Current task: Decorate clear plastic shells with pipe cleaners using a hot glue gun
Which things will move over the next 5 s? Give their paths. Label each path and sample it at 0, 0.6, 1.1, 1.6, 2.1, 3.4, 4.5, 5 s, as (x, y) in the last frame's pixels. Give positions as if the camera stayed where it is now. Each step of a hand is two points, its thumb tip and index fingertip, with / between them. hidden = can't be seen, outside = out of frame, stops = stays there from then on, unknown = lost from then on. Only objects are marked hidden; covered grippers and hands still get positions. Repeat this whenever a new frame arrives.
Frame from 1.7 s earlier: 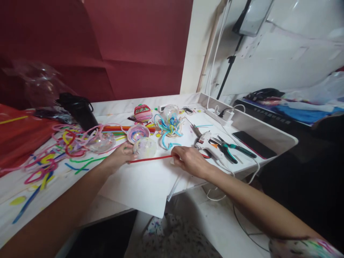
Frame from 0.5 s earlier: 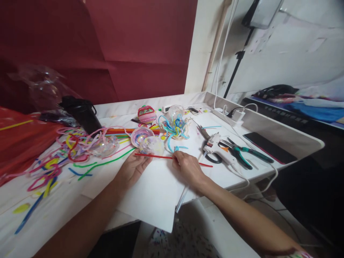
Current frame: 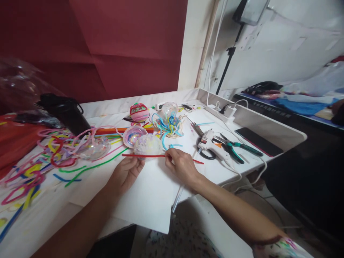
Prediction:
red pipe cleaner: (162, 156) (163, 152) (161, 155) (161, 156) (154, 159) (152, 161) (164, 134) (162, 137)
clear plastic shell: (147, 147) (148, 155) (148, 158) stops
left hand: (140, 158)/(136, 156) (138, 159)/(135, 153) (160, 158)/(163, 156) (160, 157)/(160, 166) (156, 157)/(157, 164) (155, 156)/(158, 160) unknown
right hand: (169, 159)/(166, 159) (172, 151)/(170, 156) (167, 154)/(166, 158) (168, 153)/(167, 160) (163, 154)/(163, 160) (161, 160)/(159, 163) (168, 136)/(163, 137) (168, 134)/(163, 134)

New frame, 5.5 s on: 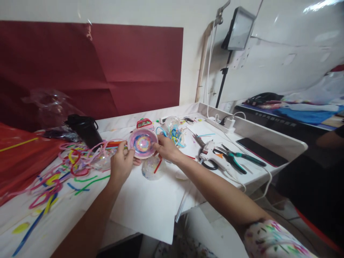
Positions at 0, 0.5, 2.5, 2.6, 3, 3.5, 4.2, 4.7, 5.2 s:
red pipe cleaner: (161, 159) (159, 165) (165, 150) (169, 148) stops
shell wrapped in pink pipe cleaners: (143, 143) (148, 152) (136, 150) (138, 150) (144, 148) stops
white hot glue gun: (208, 150) (208, 150) (208, 150) (208, 150) (208, 150) (208, 150) (209, 148) (223, 148) (220, 173)
left hand: (133, 148)/(130, 141) (137, 151)/(141, 147) (131, 150)/(136, 146) unknown
right hand: (151, 145)/(149, 143) (161, 150)/(155, 149) (164, 156)/(161, 153) (167, 160)/(164, 159) (190, 170)/(185, 168) (228, 153)/(222, 151) (210, 158)/(209, 150) (220, 150)/(218, 142) (220, 182)/(210, 186)

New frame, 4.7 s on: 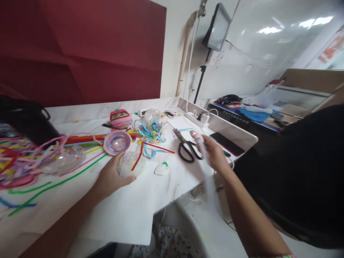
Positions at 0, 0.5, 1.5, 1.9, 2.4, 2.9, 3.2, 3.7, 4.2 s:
white hot glue gun: (199, 143) (199, 169) (167, 187) (163, 193) (156, 198) (153, 200) stops
left hand: (132, 175)/(124, 153) (133, 178)/(125, 155) (126, 167)/(125, 159) (127, 166)/(130, 168) (129, 167)/(127, 172) (131, 168)/(128, 172) (130, 168)/(128, 172) (130, 168)/(129, 172) (127, 168)/(129, 171)
right hand: (196, 145)/(195, 138) (198, 177)/(188, 181) (168, 198)/(161, 207) (161, 207)/(160, 212) (158, 212)/(163, 216) (157, 211)/(159, 217) (157, 211)/(158, 216) stops

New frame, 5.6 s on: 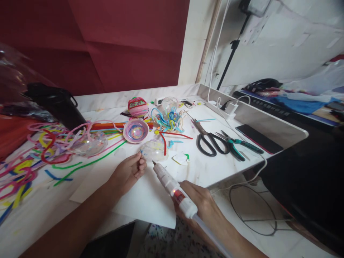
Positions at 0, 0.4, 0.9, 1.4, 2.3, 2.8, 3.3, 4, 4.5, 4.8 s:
white hot glue gun: (174, 189) (175, 190) (175, 190) (176, 189) (183, 185) (184, 184) (183, 186) (178, 189) (176, 188) (174, 187)
right hand: (179, 198)/(177, 204) (181, 198)/(177, 203) (180, 196)/(177, 202) (181, 197)/(181, 204) (187, 194)/(186, 200) (187, 192)/(187, 197) (188, 196)/(188, 201) (182, 198)/(181, 203) (179, 197)/(179, 204) (176, 196)/(179, 205)

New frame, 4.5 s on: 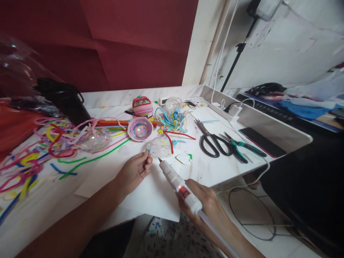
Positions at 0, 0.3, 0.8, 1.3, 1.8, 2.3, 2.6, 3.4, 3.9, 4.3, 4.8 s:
white hot glue gun: (180, 186) (178, 185) (176, 185) (173, 185) (171, 184) (172, 184) (176, 184) (183, 184) (185, 183) (186, 181) (187, 177)
right hand: (182, 195)/(183, 201) (180, 193)/(182, 203) (179, 193)/(180, 202) (177, 193)/(178, 201) (174, 191)/(174, 198) (175, 192)/(174, 196) (180, 193)/(178, 198) (186, 190)/(184, 196) (188, 189)/(187, 196) (192, 190)/(189, 196) (190, 187)/(188, 191)

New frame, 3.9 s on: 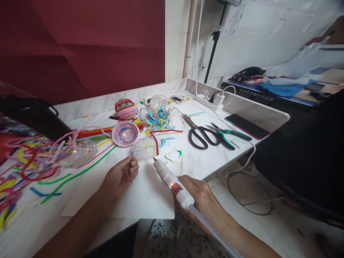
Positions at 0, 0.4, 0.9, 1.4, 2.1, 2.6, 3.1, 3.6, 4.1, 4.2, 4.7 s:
white hot glue gun: (173, 183) (175, 181) (176, 176) (176, 173) (176, 174) (176, 174) (179, 179) (209, 139) (196, 124) (195, 124) (190, 126)
right hand: (177, 189)/(177, 196) (182, 189)/(180, 195) (180, 185)/(179, 190) (180, 183)/(179, 187) (181, 185)/(180, 187) (180, 184)/(180, 187) (181, 187)/(179, 188) (209, 146)/(209, 148) (199, 132)/(199, 128) (199, 133)/(198, 128) (181, 132)/(175, 129)

